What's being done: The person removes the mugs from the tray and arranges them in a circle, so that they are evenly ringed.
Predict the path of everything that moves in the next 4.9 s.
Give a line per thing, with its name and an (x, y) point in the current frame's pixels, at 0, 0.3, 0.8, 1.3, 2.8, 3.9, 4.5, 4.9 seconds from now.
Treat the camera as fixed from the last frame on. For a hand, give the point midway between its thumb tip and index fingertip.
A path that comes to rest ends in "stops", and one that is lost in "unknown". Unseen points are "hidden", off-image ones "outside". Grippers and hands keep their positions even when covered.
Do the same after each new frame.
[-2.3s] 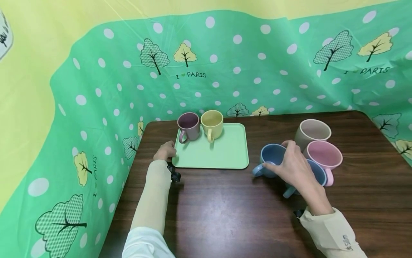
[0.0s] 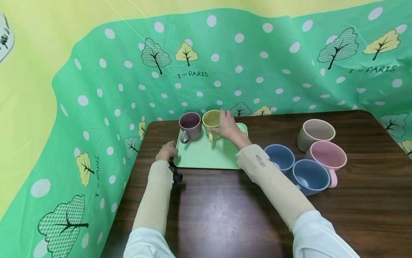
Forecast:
yellow mug: (212, 124) (213, 124) (215, 125) (221, 132) (259, 134) (262, 139) stops
right hand: (222, 119) (219, 118) (219, 117) (224, 122) (261, 126) (266, 130) (265, 128) (255, 117)

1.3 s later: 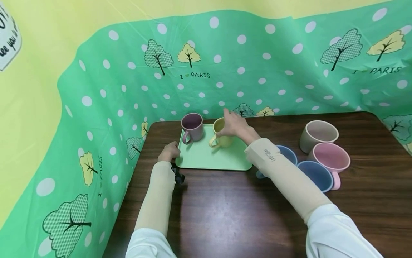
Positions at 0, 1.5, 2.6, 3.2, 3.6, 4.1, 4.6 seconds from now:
yellow mug: (223, 133) (261, 135) (264, 141) stops
right hand: (226, 123) (263, 127) (269, 131) (268, 130) (258, 118) (225, 116) (209, 119)

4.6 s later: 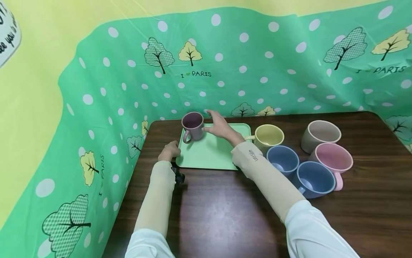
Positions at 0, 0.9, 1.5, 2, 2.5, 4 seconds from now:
purple mug: (193, 126) (194, 127) (194, 131) (195, 131) (197, 134) (203, 141)
right hand: (210, 118) (207, 123) (204, 127) (202, 127) (202, 129) (207, 137)

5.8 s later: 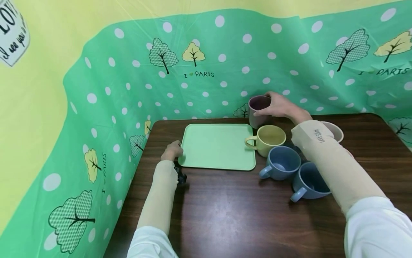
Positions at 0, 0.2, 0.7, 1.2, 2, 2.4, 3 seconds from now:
purple mug: (259, 112) (268, 112) (280, 115) (285, 119) (289, 123) (291, 127) (292, 129)
right hand: (266, 105) (274, 106) (287, 111) (293, 115) (298, 121) (300, 124) (301, 126)

